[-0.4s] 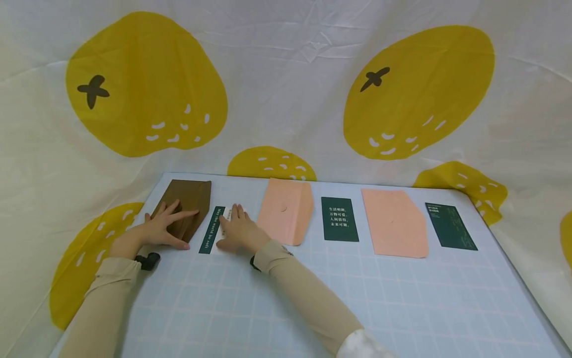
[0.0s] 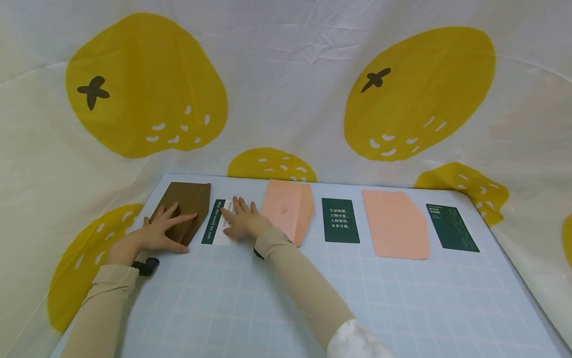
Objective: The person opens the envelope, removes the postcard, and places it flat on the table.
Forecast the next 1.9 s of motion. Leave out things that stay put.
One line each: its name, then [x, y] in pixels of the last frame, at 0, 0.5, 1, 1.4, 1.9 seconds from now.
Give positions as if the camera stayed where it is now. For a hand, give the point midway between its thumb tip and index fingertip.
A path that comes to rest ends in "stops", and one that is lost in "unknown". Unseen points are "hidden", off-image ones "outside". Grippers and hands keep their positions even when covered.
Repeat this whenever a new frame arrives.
right hand: [219, 221] [222, 215] [256, 228] unknown

